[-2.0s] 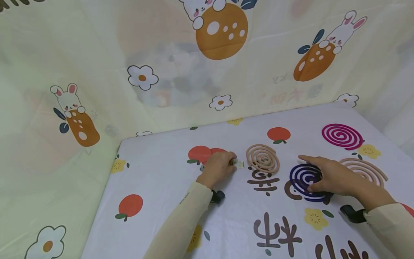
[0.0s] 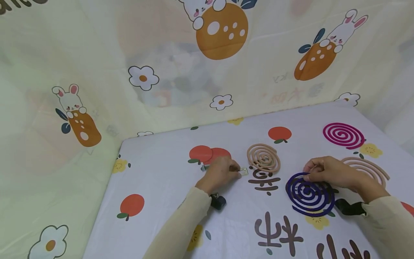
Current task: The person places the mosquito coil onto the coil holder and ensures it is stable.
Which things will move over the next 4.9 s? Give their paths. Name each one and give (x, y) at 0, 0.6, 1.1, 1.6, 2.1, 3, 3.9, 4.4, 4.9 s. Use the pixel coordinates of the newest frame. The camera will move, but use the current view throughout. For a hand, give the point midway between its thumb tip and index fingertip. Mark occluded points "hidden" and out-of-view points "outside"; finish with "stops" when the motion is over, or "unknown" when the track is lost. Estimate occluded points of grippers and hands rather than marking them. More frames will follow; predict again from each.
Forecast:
dark purple mosquito coil: (310, 194) (305, 196) (298, 197) (293, 196) (292, 198) (283, 200) (273, 199) (273, 196) (272, 194)
small metal coil holder: (243, 172) (243, 176) (246, 180) (249, 185) (251, 188) (255, 195) (257, 195) hidden hidden
left hand: (246, 171) (246, 176) (248, 179) (251, 183) (254, 187) (256, 194) stops
right hand: (306, 175) (302, 179) (299, 178) (294, 177) (291, 181) (284, 182) (275, 181) stops

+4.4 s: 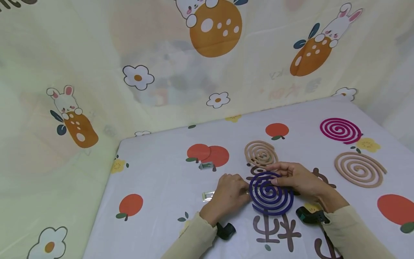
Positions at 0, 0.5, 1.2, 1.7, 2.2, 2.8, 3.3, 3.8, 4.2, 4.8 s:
dark purple mosquito coil: (271, 193) (270, 191) (269, 191) (269, 190) (266, 190) (261, 192) (258, 193) stops
left hand: (257, 190) (257, 190) (258, 191) (255, 194) (255, 201) (254, 203) (256, 206) unknown
right hand: (273, 174) (271, 175) (269, 173) (269, 172) (267, 172) (263, 175) (260, 176) stops

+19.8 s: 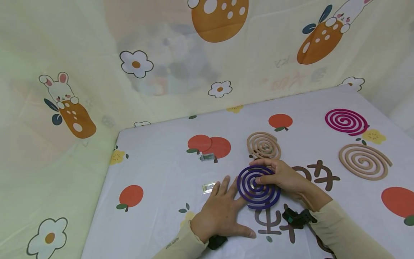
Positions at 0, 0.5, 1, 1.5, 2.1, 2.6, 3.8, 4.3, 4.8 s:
right hand: (258, 171) (257, 171) (258, 170) (259, 170) (261, 172) (261, 178) (263, 185) (260, 185) (258, 185)

